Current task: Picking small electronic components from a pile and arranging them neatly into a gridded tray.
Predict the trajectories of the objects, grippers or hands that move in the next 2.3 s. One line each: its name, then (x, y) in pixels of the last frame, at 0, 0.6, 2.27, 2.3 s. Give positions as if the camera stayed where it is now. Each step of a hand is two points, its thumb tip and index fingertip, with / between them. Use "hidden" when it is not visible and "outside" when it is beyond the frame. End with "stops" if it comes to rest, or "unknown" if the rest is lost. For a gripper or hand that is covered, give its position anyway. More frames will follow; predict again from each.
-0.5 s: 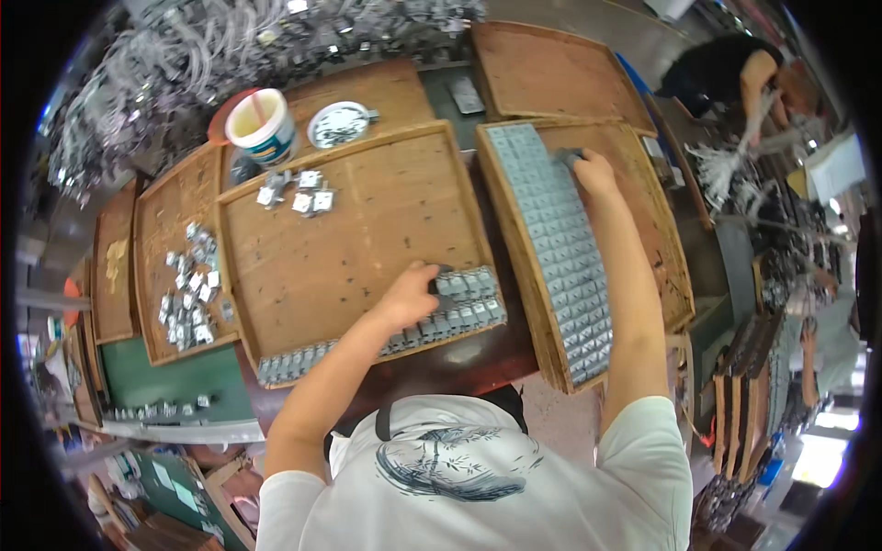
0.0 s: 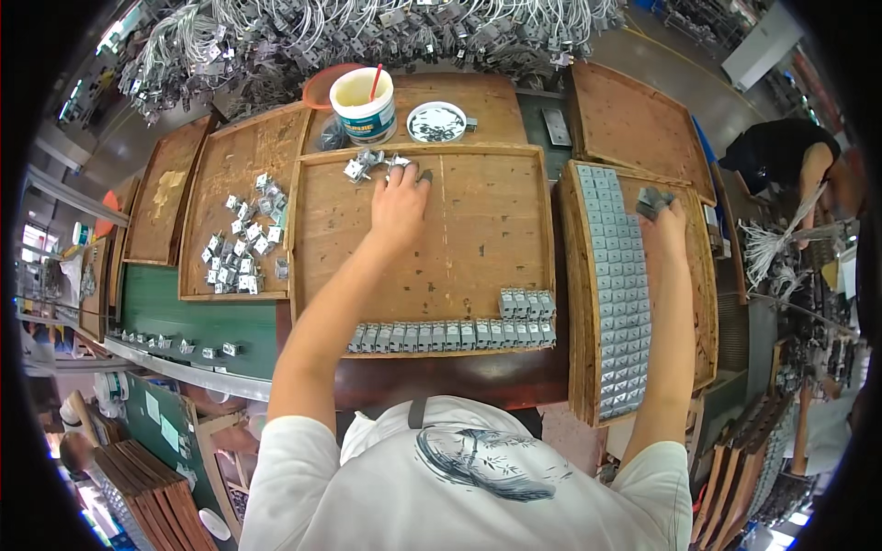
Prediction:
small silver metal component: (432, 220) (473, 267) (505, 348) (507, 347)
gray square cover: (648, 207) (558, 295) (511, 349) (513, 348)
left hand: (415, 205)/(419, 184) (462, 252)/(470, 239) (500, 363)/(514, 326) (502, 364)/(516, 327)
right hand: (655, 194)/(651, 191) (552, 298)/(559, 275) (495, 368)/(505, 349) (496, 368)/(505, 347)

